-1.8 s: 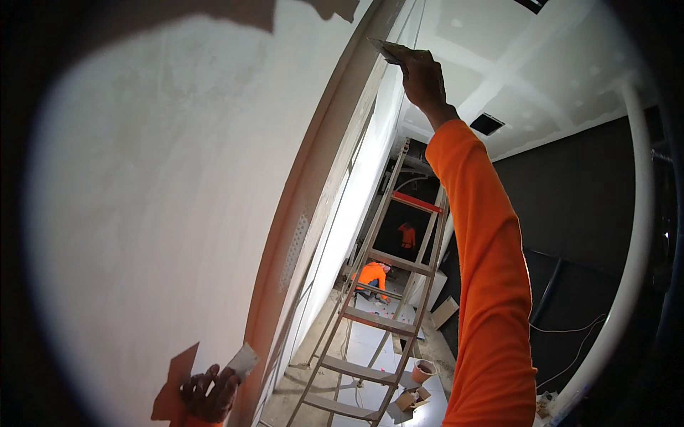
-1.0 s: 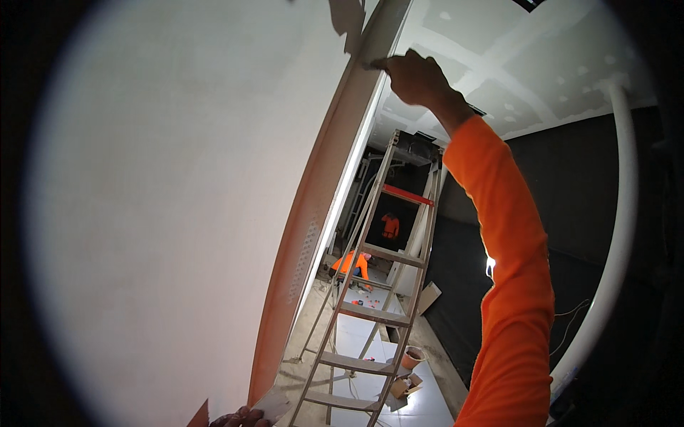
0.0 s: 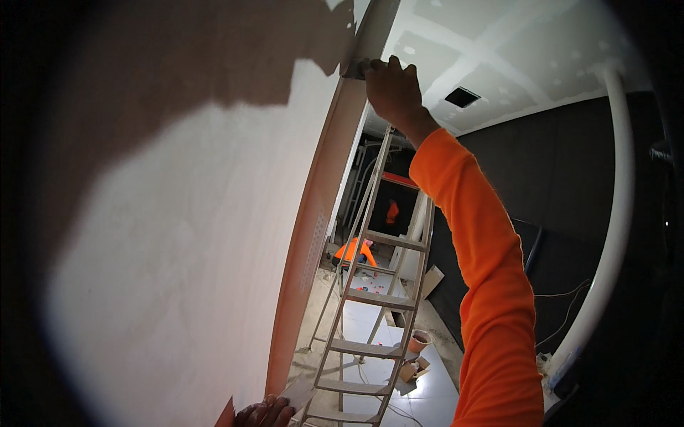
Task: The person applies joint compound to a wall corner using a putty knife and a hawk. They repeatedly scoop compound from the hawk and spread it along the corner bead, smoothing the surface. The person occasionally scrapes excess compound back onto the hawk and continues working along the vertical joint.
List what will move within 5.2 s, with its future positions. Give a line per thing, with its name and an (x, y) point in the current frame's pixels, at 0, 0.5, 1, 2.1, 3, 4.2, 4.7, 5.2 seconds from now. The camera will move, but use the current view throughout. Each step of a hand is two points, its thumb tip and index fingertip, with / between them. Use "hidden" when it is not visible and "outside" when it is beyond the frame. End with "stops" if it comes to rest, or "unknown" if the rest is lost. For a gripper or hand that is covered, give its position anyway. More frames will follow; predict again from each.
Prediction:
wide compound-smeared metal scraper: (361, 69) (347, 133) (341, 322) (385, 255) (361, 85) (352, 114) (335, 178) (351, 328)
small gray metal putty blade: (296, 395) (295, 393) (306, 362) (296, 376) (296, 375) (298, 376) (297, 376) (304, 368)
left hand: (285, 422)/(290, 405) (280, 414)/(284, 402) (289, 379)/(297, 369) (285, 395)/(289, 388) (284, 397)/(290, 391) (283, 397)/(289, 392) (285, 400)/(290, 390) (289, 384)/(294, 375)
right hand: (376, 83)/(370, 68) (347, 149)/(349, 132) (360, 332)/(349, 321) (394, 268)/(385, 260) (375, 100)/(360, 83) (362, 127)/(352, 109) (337, 196)/(327, 168) (363, 341)/(362, 329)

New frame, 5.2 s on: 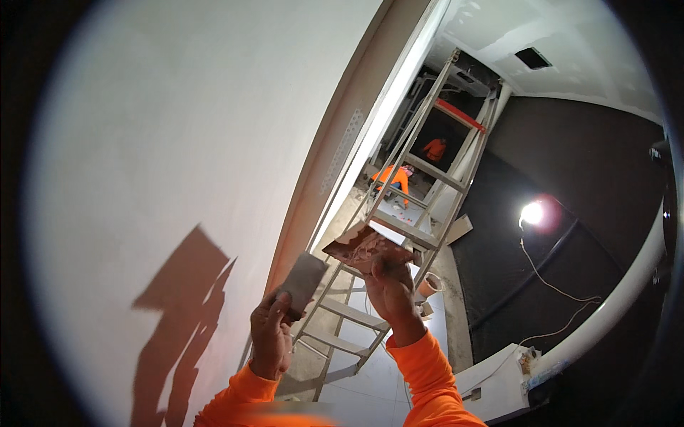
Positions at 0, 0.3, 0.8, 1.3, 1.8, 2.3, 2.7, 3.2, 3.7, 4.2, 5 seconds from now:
wide compound-smeared metal scraper: (363, 248) (371, 273) (354, 281) (450, 28) (402, 38) (399, 54) (400, 47) outside (357, 138) outside (372, 92)
small gray metal putty blade: (302, 282) (330, 285) (326, 265) (267, 298) (279, 302) (282, 303) (281, 302) (278, 304) (280, 303) (273, 302) (278, 305)
left hand: (282, 296)/(291, 287) (311, 292)/(321, 284) (314, 287)/(323, 277) (257, 326)/(262, 317) (267, 325)/(271, 319) (267, 332)/(271, 324) (266, 329)/(270, 321) stops
right hand: (372, 266)/(375, 252) (373, 277)/(365, 274) (367, 283)/(360, 281) (454, 53)/(451, 29) (406, 57)/(394, 31) (410, 60)/(396, 37) (406, 60)/(395, 37) (433, 11)/outside (360, 150)/(352, 124) outside (371, 109)/(368, 82)

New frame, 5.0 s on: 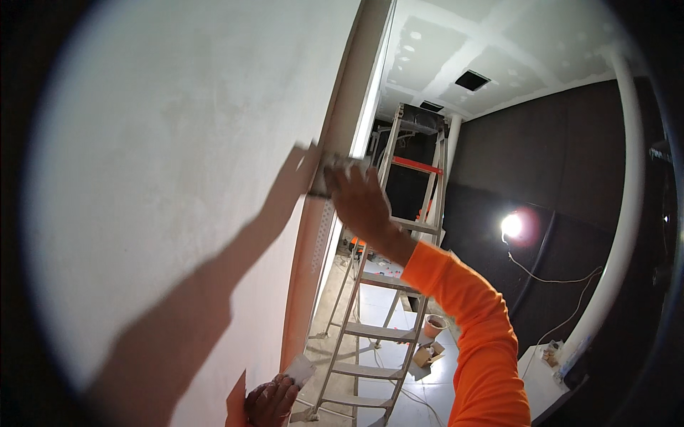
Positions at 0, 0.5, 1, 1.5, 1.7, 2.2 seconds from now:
wide compound-smeared metal scraper: (337, 176) (412, 71) (392, 18) (347, 189) (348, 298) (325, 353)
small gray metal putty blade: (298, 373) (283, 341) (259, 337) (267, 335) (266, 334) (300, 379)
left hand: (287, 396)/(290, 387) (281, 369)/(273, 353) (267, 365)/(256, 356) (275, 361)/(268, 351) (274, 362)/(261, 346) (295, 390)/(293, 375)
right hand: (339, 191)/(332, 169) (414, 86)/(414, 82) (402, 19)/(401, 10) (352, 188)/(336, 177) (352, 290)/(341, 285) (334, 355)/(326, 351)

